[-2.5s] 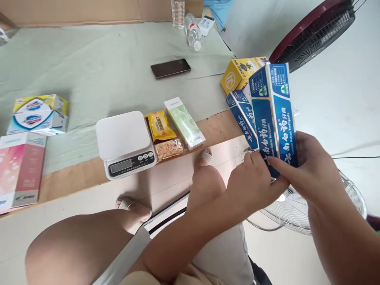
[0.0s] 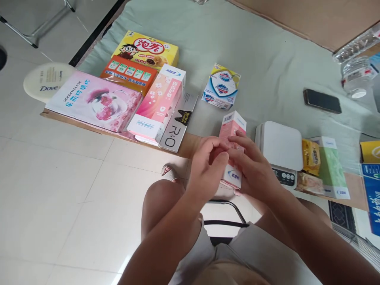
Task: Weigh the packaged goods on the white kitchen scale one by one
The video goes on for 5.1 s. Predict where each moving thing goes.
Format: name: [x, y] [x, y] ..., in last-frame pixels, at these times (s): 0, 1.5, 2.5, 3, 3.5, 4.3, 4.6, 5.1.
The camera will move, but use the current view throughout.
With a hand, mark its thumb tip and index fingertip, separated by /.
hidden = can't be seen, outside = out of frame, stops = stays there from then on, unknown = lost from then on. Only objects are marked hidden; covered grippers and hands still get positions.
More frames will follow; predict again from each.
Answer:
pink floral toothpaste box: [233, 150] [302, 135] [346, 133] [362, 132] [355, 140] stops
silver and black R&O box: [179, 122] [179, 122] [179, 122] [179, 122] [179, 122] [198, 116] [218, 137] [288, 142]
left hand: [224, 152]/[227, 153] [323, 164]/[319, 156] unknown
right hand: [228, 163]/[219, 154] [331, 178]/[347, 161] outside outside [353, 183]/[353, 176] [187, 150]/[178, 131] [200, 167]/[200, 149] [272, 173]/[278, 161]

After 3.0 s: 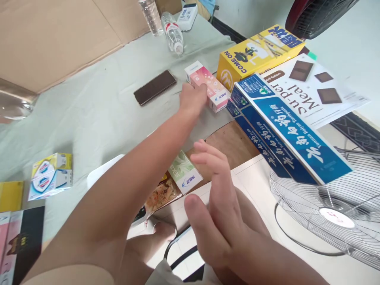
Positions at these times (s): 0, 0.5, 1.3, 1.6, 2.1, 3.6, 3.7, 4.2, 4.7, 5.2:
pink floral toothpaste box: [207, 85] [209, 95] stops
silver and black R&O box: [24, 244] [24, 244] [45, 232] [75, 231] [62, 229] [190, 74] [197, 75] [207, 75] [211, 77] [211, 77]
left hand: [199, 89]/[196, 91] [45, 233]/[45, 241] outside outside outside/[29, 270] [202, 81]/[197, 84] [206, 78]/[203, 80] [218, 86]/[214, 85] [177, 93]/[179, 106] [30, 246]/[39, 253]
right hand: [189, 201]/[192, 166] [125, 230]/[117, 225] [40, 281]/[27, 268] [67, 280]/[56, 264] [68, 275]/[50, 271] [169, 219]/[159, 213] [174, 215]/[166, 209] [194, 197]/[196, 181] [185, 195]/[176, 188] [115, 249]/[102, 258]

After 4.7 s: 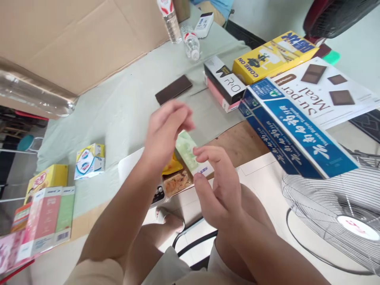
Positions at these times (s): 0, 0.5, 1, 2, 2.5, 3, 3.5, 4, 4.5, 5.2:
pink floral toothpaste box: [40, 222] [40, 222] [40, 222] [139, 181] [136, 178] [131, 172] [258, 146] [247, 133] stops
left hand: [193, 96]/[194, 107] [77, 213]/[83, 220] outside [87, 216]/[96, 218] [110, 199]/[118, 183] [111, 211]/[116, 186] [261, 156]/[243, 150] [260, 146]/[254, 144] [177, 206]/[183, 218] outside
right hand: [198, 175]/[193, 166] [140, 219]/[132, 224] [53, 224]/[28, 235] [137, 170]/[125, 168] [131, 210]/[132, 188] [129, 235]/[122, 192] [281, 214]/[287, 160] unknown

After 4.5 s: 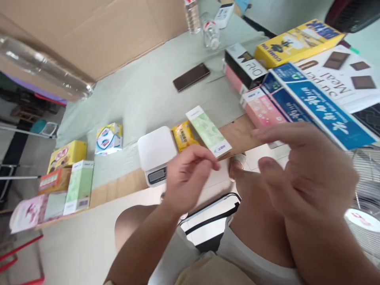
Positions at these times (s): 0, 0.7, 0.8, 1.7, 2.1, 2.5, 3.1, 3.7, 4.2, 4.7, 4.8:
light green toothpaste box: [80, 187] [80, 187] [80, 187] [128, 190] [270, 157] [281, 124] [277, 115] stops
blue and white Safeguard soap box: [109, 144] [109, 144] [109, 144] [109, 144] [109, 144] [109, 144] [109, 144] [109, 144] [109, 144] [108, 154] [105, 153]
left hand: [209, 157]/[217, 163] [30, 248]/[33, 255] [39, 242]/[40, 252] outside [220, 188]/[220, 184] [292, 146]/[282, 127] [283, 151]/[261, 130] [155, 167]/[164, 169] [108, 164]/[110, 162] [99, 161]/[99, 156] [97, 162]/[99, 158]
right hand: [256, 157]/[255, 142] [78, 200]/[73, 198] [81, 178]/[74, 175] [123, 199]/[124, 175] [296, 177]/[302, 175] [286, 157]/[317, 139] [273, 171]/[283, 152] [228, 185]/[226, 170] [113, 163]/[106, 155] [116, 167]/[117, 154] [110, 165]/[114, 153]

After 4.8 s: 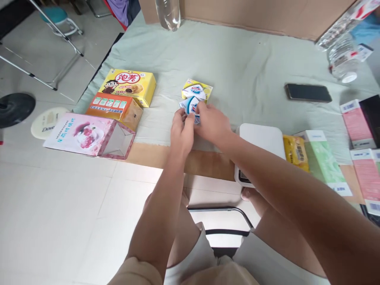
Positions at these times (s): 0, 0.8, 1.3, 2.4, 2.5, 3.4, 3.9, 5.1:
blue and white Safeguard soap box: [193, 108] [269, 140] [261, 142] [351, 124] [345, 125] [343, 133] stops
yellow Safeguard soap box: [197, 89] [197, 89] [197, 89] [197, 89] [197, 89] [197, 89] [196, 95] [272, 141]
left hand: [189, 113]/[187, 109] [250, 142]/[247, 122] [255, 151]/[251, 127] [345, 128]/[341, 117] [342, 128]/[337, 121] [196, 110]/[202, 111] [184, 112]/[194, 114] [247, 131]/[237, 129]
right hand: [191, 123]/[196, 112] [290, 161]/[291, 145] [284, 151]/[267, 143] outside outside [298, 147]/[278, 136] [200, 106]/[195, 92] [284, 155]/[271, 145]

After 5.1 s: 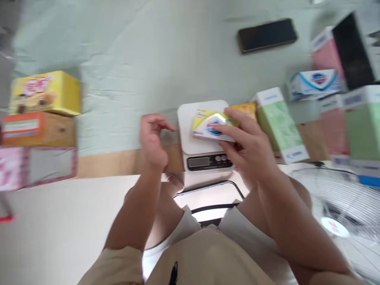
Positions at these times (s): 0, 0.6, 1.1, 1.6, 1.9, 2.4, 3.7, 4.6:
yellow Safeguard soap box: [213, 126] [215, 125] [306, 68] [346, 66] [341, 72] stops
yellow cream puff snack box: [46, 93] [46, 93] [46, 93] [46, 93] [46, 93] [46, 93] [196, 106] [198, 118]
left hand: [161, 130]/[168, 122] [206, 144]/[196, 111] [280, 99]/[267, 65] [317, 87]/[319, 57] [309, 74]/[283, 63] [100, 124]/[117, 118] [160, 116]/[161, 130] [173, 120]/[182, 122]
right hand: [229, 140]/[215, 130] [224, 138]/[212, 128] outside outside [372, 99]/[373, 90] [164, 143]/[163, 132] [203, 136]/[226, 95] [212, 138]/[225, 120]

